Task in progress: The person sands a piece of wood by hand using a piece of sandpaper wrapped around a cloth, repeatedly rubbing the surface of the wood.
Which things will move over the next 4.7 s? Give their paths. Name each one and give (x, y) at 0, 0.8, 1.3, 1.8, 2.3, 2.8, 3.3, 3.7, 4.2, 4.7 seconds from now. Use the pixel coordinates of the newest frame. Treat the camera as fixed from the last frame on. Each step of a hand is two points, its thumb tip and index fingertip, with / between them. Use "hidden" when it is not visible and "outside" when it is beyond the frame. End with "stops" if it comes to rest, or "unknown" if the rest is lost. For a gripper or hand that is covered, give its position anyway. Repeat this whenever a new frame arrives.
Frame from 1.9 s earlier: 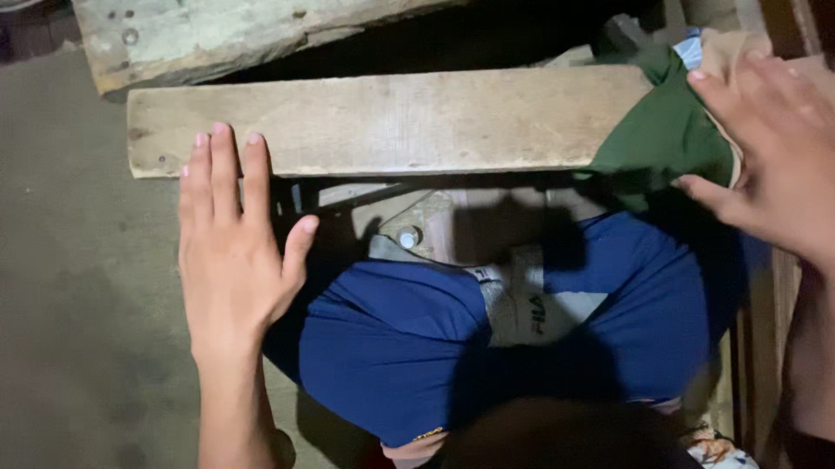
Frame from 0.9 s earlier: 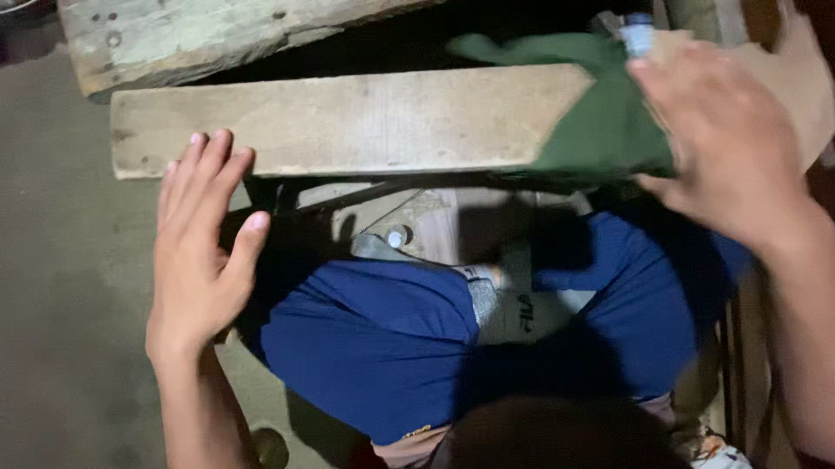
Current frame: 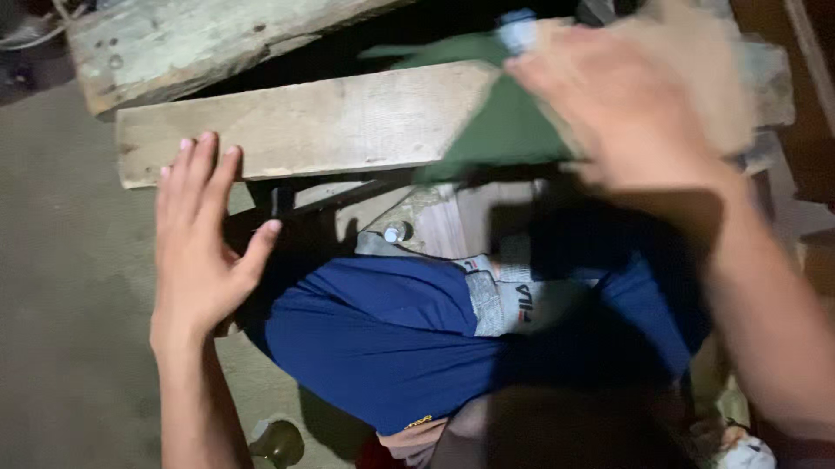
tan and green cloth sanding pad: (607, 94) (405, 108) (628, 86) (377, 114) (549, 91) (411, 111) (556, 85) (322, 120) (539, 81) (302, 118)
left hand: (276, 224)/(233, 148) (259, 215)/(226, 154) (266, 218)/(238, 152) (261, 244)/(229, 174) (266, 222)/(220, 151) (264, 228)/(222, 151) (250, 215)/(216, 157) (258, 219)/(185, 143) (243, 206)/(170, 141) (240, 210)/(152, 149)
right hand: (577, 125)/(519, 59) (365, 140)/(304, 103) (583, 157)/(526, 67) (355, 152)/(278, 123) (500, 162)/(441, 58) (371, 138)/(327, 88) (510, 150)/(460, 66) (303, 158)/(210, 126) (486, 171)/(446, 98) (279, 158)/(189, 135)

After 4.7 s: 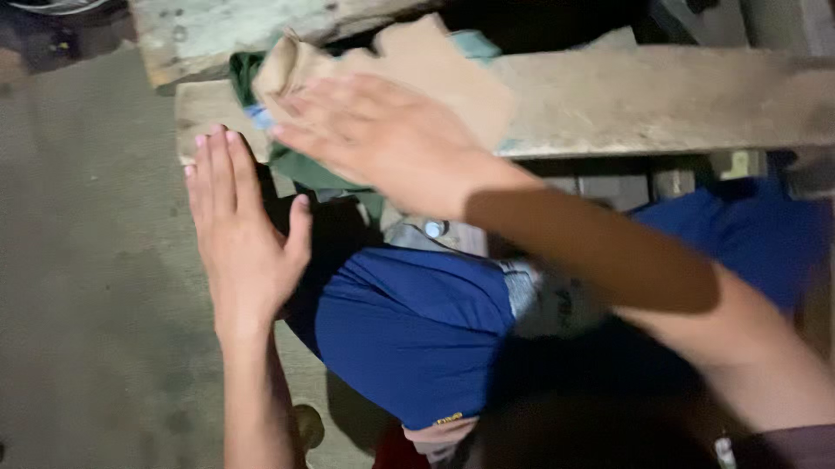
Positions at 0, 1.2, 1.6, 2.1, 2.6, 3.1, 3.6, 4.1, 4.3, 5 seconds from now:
tan and green cloth sanding pad: (376, 107) (503, 105) (601, 96) (451, 108) (595, 99) (479, 113) (635, 102) (496, 99) (708, 96) (403, 111)
left hand: (299, 196)/(224, 129) (318, 204)/(251, 126) (318, 196)/(259, 118) (326, 206)/(262, 126) (320, 191)/(275, 117) (323, 203)/(279, 126) (325, 194)/(276, 113) (329, 202)/(266, 117) (334, 198)/(270, 112) (324, 197)/(244, 115)
right hand: (346, 146)/(266, 117) (498, 141)/(408, 103) (553, 147)/(488, 81) (453, 156)/(355, 114) (550, 172)/(484, 86) (465, 158)/(386, 108) (555, 181)/(512, 60) (468, 143)/(413, 60) (644, 157)/(627, 42) (380, 149)/(297, 107)

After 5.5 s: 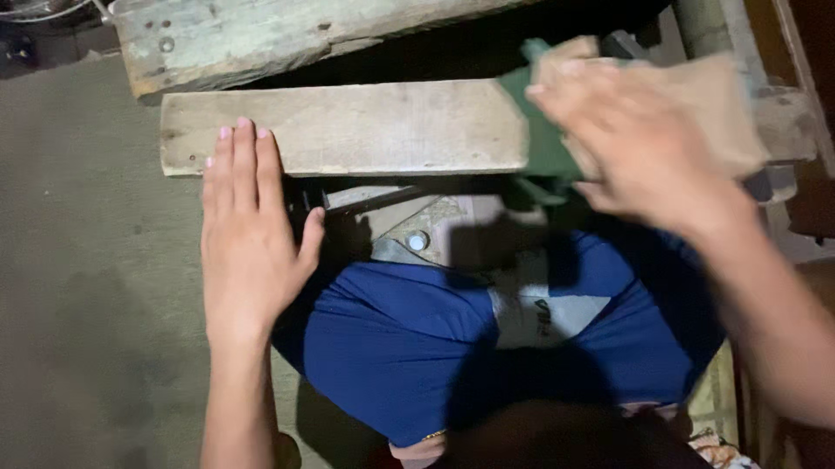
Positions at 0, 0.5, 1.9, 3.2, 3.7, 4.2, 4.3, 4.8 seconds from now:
tan and green cloth sanding pad: (633, 120) (435, 126) (654, 110) (342, 134) (707, 117) (505, 121) (493, 127) (659, 117)
left hand: (316, 211)/(260, 134) (311, 211)/(242, 135) (302, 204)/(243, 135) (299, 206)/(227, 132) (307, 205)/(244, 133) (305, 206)/(246, 133) (307, 208)/(248, 134) (310, 200)/(248, 126)
right hand: (577, 180)/(538, 89) (419, 165)/(335, 128) (625, 188)/(581, 97) (286, 158)/(223, 109) (706, 173)/(691, 72) (423, 168)/(360, 55) (408, 190)/(362, 65) (621, 165)/(602, 62)

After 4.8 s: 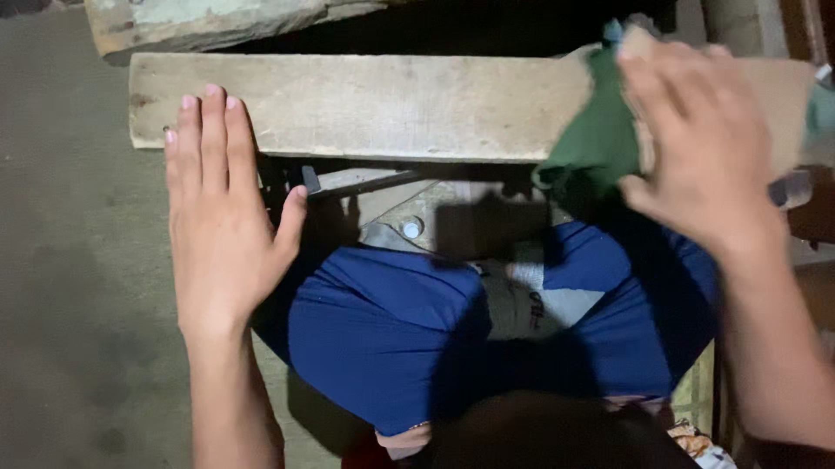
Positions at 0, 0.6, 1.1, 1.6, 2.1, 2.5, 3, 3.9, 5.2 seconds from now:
tan and green cloth sanding pad: (678, 117) (462, 117) (674, 115) (483, 109) (688, 118) (344, 110) (758, 137) (776, 118) (580, 91)
left hand: (298, 189)/(230, 105) (297, 196)/(230, 112) (295, 195)/(225, 113) (291, 198)/(222, 114) (290, 191)/(224, 109) (292, 197)/(226, 113) (296, 199)/(241, 111) (290, 209)/(239, 106) (285, 200)/(226, 104)
right hand: (631, 165)/(625, 54) (454, 167)/(381, 91) (596, 187)/(599, 57) (467, 171)/(390, 93) (632, 185)/(609, 64) (272, 132)/(228, 65) (731, 195)/(739, 84) (759, 107)/(709, 21) (477, 177)/(474, 79)

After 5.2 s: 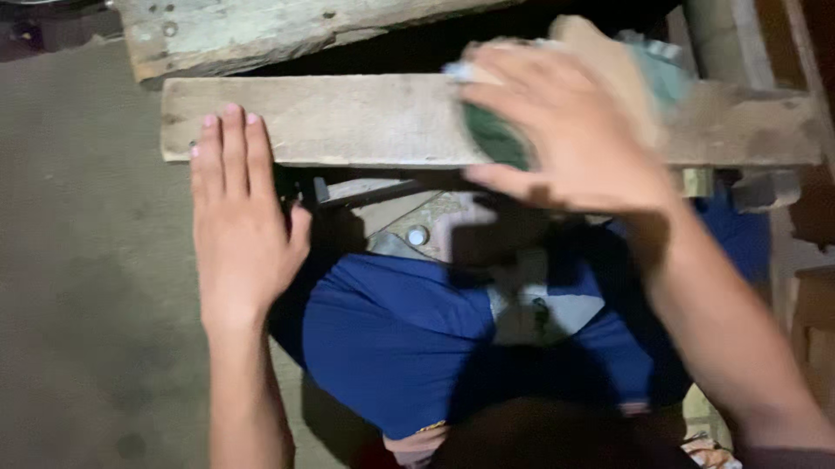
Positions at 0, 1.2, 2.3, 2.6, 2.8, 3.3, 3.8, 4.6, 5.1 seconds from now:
tan and green cloth sanding pad: (568, 98) (298, 114) (519, 111) (756, 136) (655, 121) (684, 93) (537, 103) (743, 112) (364, 103)
left hand: (298, 201)/(248, 114) (282, 197)/(211, 126) (303, 205)/(267, 112) (303, 205)/(266, 111) (306, 203)/(266, 109) (304, 204)/(265, 110) (307, 205)/(264, 114) (296, 203)/(254, 113) (269, 194)/(194, 120)
right hand: (475, 179)/(471, 89) (275, 196)/(213, 129) (471, 166)/(439, 105) (724, 143)/(720, 90) (574, 146)/(553, 90) (804, 39)/(777, 11) (474, 158)/(444, 107) (692, 151)/(687, 73) (338, 168)/(258, 104)

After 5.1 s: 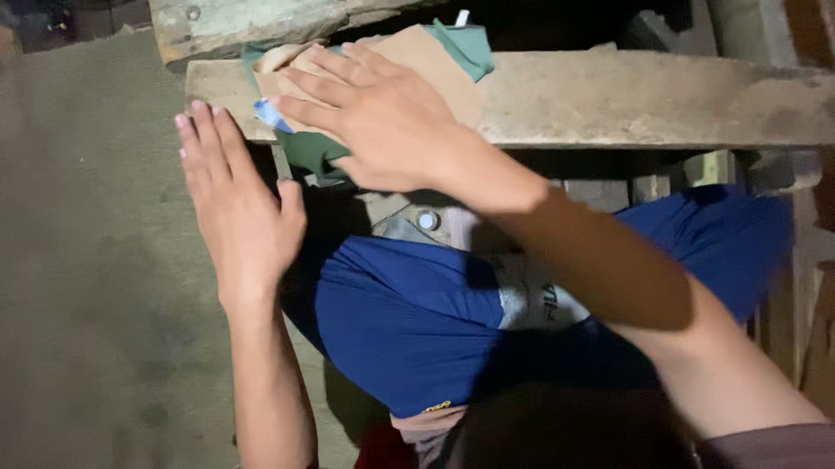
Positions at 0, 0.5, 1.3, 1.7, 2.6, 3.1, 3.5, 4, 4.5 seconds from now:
tan and green cloth sanding pad: (372, 94) (774, 111) (778, 140) (773, 131) (732, 133) (701, 108) (348, 105) (702, 95) (284, 102)
left hand: (281, 183)/(213, 111) (289, 185)/(229, 104) (389, 185)/(372, 101) (579, 107)/(574, 17) (613, 91)/outside (334, 177)/(283, 103) (298, 175)/(241, 108) (294, 165)/(251, 107) (253, 174)/(183, 121)
right hand: (347, 158)/(271, 95) (738, 130)/(735, 67) (728, 192)/(704, 123) (711, 181)/(697, 115) (652, 142)/(639, 63) (644, 95)/(621, 36) (296, 127)/(245, 83) (700, 90)/(677, 39) (208, 117)/(165, 89)

